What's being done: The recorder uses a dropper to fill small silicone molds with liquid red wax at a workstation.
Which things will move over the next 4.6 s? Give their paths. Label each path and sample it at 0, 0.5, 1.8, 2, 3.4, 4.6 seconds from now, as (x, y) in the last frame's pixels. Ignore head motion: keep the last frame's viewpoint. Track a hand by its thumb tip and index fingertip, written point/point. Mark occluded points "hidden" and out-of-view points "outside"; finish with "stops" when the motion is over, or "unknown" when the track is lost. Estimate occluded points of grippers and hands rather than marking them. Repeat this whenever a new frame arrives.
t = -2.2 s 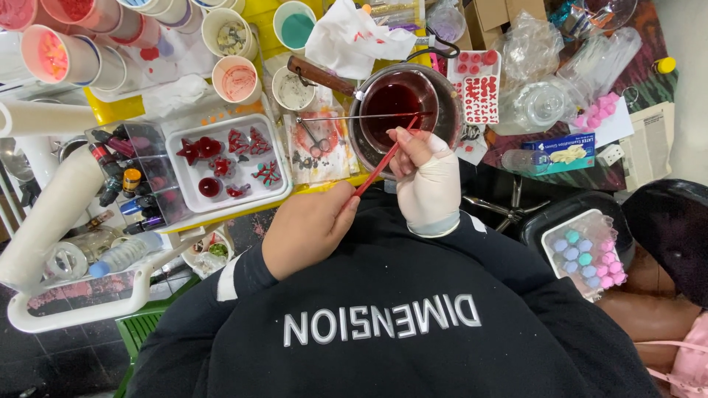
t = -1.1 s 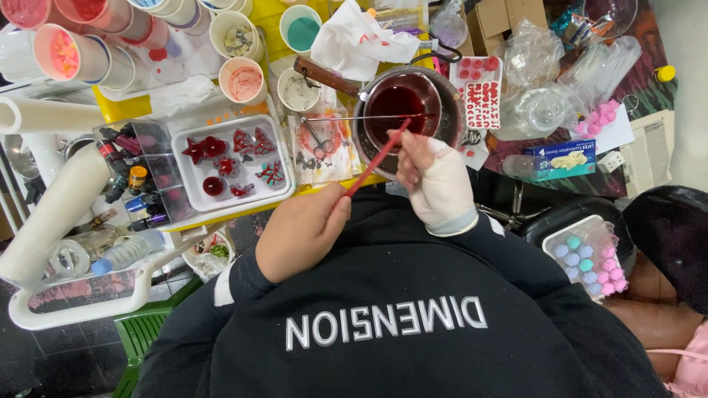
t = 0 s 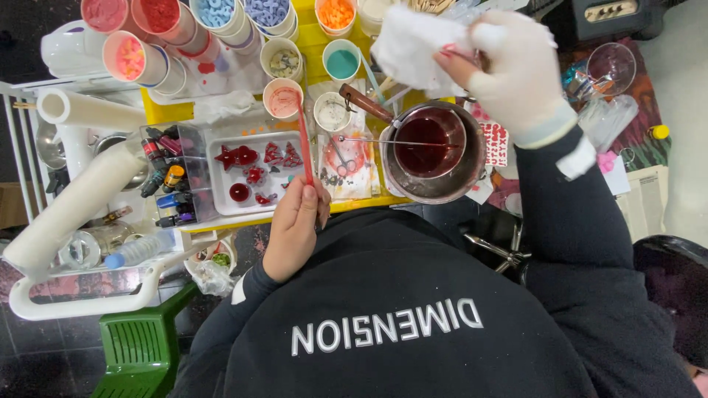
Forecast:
red plastic dropper: (305, 144) (253, 109) (281, 124) (291, 133) (398, 167) (397, 203)
white stained paper tissue: (420, 50) (370, 137) (362, 179) (366, 182) (398, 172) (443, 183)
left hand: (310, 187)/(323, 200) (365, 188)/(331, 131) (357, 194)/(341, 156) (359, 197)/(349, 162) (373, 199)/(371, 212) (366, 223)/(386, 212)
right hand: (438, 60)/(463, 61) (403, 185)/(392, 160) (368, 214)/(389, 141) (389, 200)/(401, 185) (405, 180)/(399, 135) (432, 180)/(433, 182)

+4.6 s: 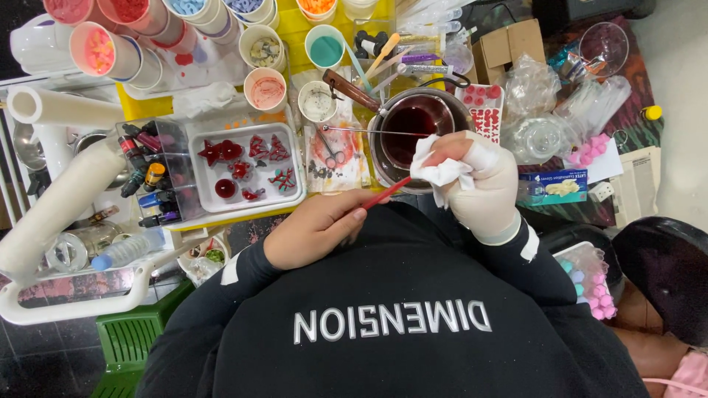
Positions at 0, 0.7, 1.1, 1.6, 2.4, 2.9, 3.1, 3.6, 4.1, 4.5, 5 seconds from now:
red plastic dropper: (393, 190) (293, 137) (333, 17) (356, 50) (361, 70) stops
white stained paper tissue: (440, 168) (525, 159) (520, 177) (518, 190) (481, 183) (349, 180) (280, 90) (350, 21) (345, 13) (342, 20) (342, 20)
long thin metal stirring spoon: (378, 132) (378, 132) (378, 132) (378, 132) (378, 132) (378, 132) (378, 132) (378, 132) (378, 132) (378, 132) (419, 139)
small metal melting pot with wooden handle: (415, 128) (415, 128) (415, 128) (415, 128) (415, 128) (415, 128) (415, 128) (415, 128) (415, 128) (415, 128) (430, 130)
left hand: (362, 212)/(382, 200) (291, 144)/(297, 135) (322, 7)/outside (350, 70)/(358, 43) (285, 82)/(276, 58) (341, 191)/(345, 162) (277, 107)/(269, 80) (346, 37)/(336, 25) (342, 46)/(359, 31) (330, 51)/(337, 46) (363, 112)/(376, 92)
right hand: (430, 166)/(430, 168) (525, 157)/(530, 152) (520, 174)/(526, 161) (514, 191)/(524, 171) (496, 186)/(515, 154) (364, 203)/(370, 172) (397, 189)/(418, 144) (481, 184)/(499, 163) (488, 179)/(502, 158) (398, 178)/(405, 157) (370, 138)/(373, 123)

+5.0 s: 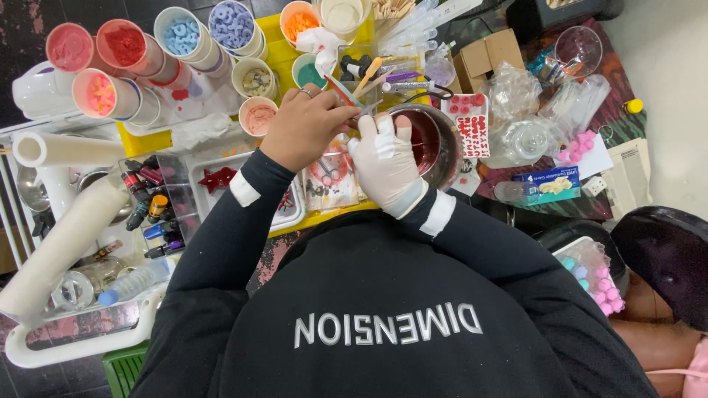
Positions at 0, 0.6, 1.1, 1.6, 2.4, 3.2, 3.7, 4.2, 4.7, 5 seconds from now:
long thin metal stirring spoon: (409, 150) (450, 154) (472, 154) (474, 162) (426, 161) (437, 160) (444, 178) (417, 190) (417, 184) (443, 174)
small metal melting pot with wooden handle: (412, 140) (405, 147) (402, 153) (402, 150) (397, 155) (396, 149) (395, 150) (399, 155) (400, 150) (401, 147)
left hand: (348, 129)/(358, 109) (346, 153)/(350, 138) (342, 161)/(348, 149) (341, 160)/(349, 147) (338, 163)/(345, 150) (339, 163)/(342, 149) (337, 169)/(338, 156) (339, 173)/(340, 161) (338, 162)/(331, 151) (341, 161)/(334, 148)
right hand: (357, 153)/(358, 139) (464, 148)/(460, 150) (492, 147)/(492, 154) (496, 157)/(492, 161) (439, 170)/(438, 172) (454, 169)/(451, 170) (449, 178)/(452, 181) (428, 196)/(428, 196) (426, 192)/(423, 190) (453, 178)/(453, 185)

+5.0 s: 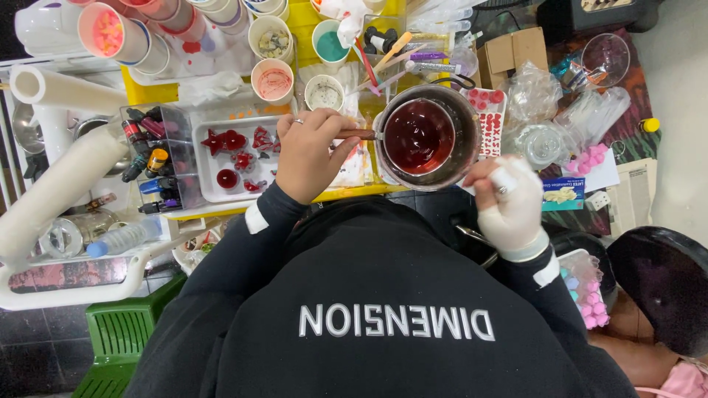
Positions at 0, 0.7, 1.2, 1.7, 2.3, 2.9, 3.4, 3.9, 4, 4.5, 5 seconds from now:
long thin metal stirring spoon: (462, 169) (459, 152) (463, 143) (466, 145) (462, 160) (461, 159) (448, 172) (411, 175) (412, 173) (427, 167) (446, 159)
paper cup with pink wax residue: (272, 81) (268, 81) (273, 112) (295, 151) (315, 201) (284, 170) (286, 168) (323, 173) (327, 168) (336, 171) (336, 171)
small metal scissors: hidden (334, 148) (334, 148) hidden hidden hidden hidden hidden hidden (314, 130) (327, 138)
left hand: (357, 142)/(352, 127) (278, 109)/(269, 101) (229, 100)/(256, 87) (267, 117)/(284, 129) (294, 232)/(334, 140) (219, 137)/(308, 110) (272, 188)/(277, 109) (317, 197)/(315, 149) (321, 189)/(323, 146) (302, 141)/(312, 136) (318, 138)/(325, 137)
right hand: (473, 174)/(470, 182) (474, 163)/(468, 165) (486, 154)/(475, 157) (487, 156)/(478, 159) (480, 167)/(473, 171) (470, 155)/(466, 165) (450, 171)/(448, 180) (420, 187)/(417, 192) (423, 190)/(418, 193) (432, 182)/(430, 183) (453, 178)/(447, 177)

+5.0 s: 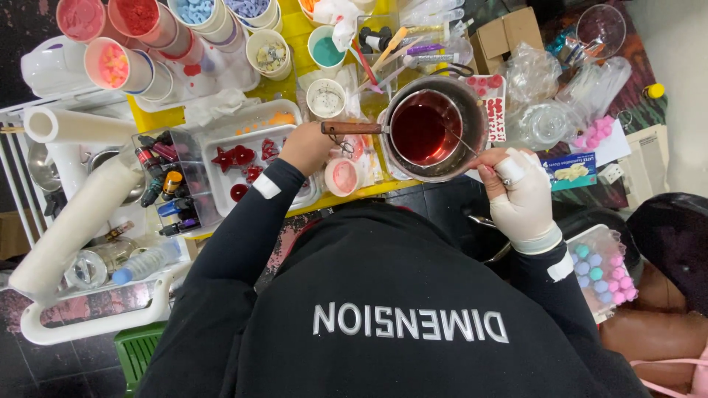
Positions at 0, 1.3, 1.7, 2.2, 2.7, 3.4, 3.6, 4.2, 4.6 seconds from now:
white stained paper tissue: (337, 18) hidden hidden (366, 15) (352, 25) stops
long thin metal stirring spoon: (469, 148) (492, 160) (491, 167) (489, 163) (461, 145) (466, 149) (469, 163) (495, 144) (471, 160)
paper cup with pink wax residue: (343, 177) (343, 177) (343, 177) (343, 177) (343, 177) (351, 165) (360, 167) stops
left hand: (332, 145)/(339, 143) (374, 26)/(383, 9) (370, 39)/(397, 28) (359, 40)/(374, 30) (327, 172)/(328, 158) (360, 191)/(334, 145) (346, 168)/(306, 137) (374, 141)/(359, 133) (373, 146)/(365, 139)
right hand: (479, 165)/(473, 165) (496, 180)/(498, 180) (489, 180)/(494, 177) (492, 179)/(492, 175) (470, 161)/(472, 160) (479, 159)/(478, 164) (471, 172)/(474, 175) (508, 147)/(500, 152) (474, 159)/(472, 168)

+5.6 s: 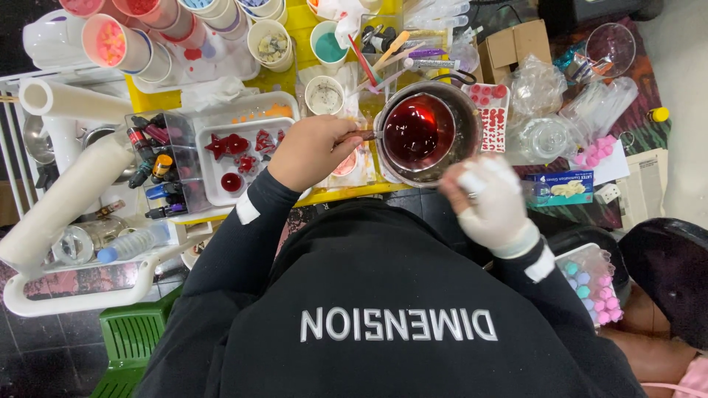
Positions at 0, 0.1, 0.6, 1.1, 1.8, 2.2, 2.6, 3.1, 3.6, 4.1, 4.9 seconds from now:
long thin metal stirring spoon: (440, 177) (426, 154) (452, 151) (460, 160) (431, 158) (476, 158) (504, 161) (494, 154) (540, 159) (503, 165) (512, 161)
right hand: (440, 183)/(447, 183) (433, 175)/(437, 175) (450, 159)/(456, 159) (466, 157)/(471, 162) (436, 170)/(440, 173) (522, 163)/(503, 169) (554, 155)/(531, 174) (559, 140)/(528, 152) (616, 150)/(575, 170) (535, 166)/(522, 175) (564, 150)/(543, 166)

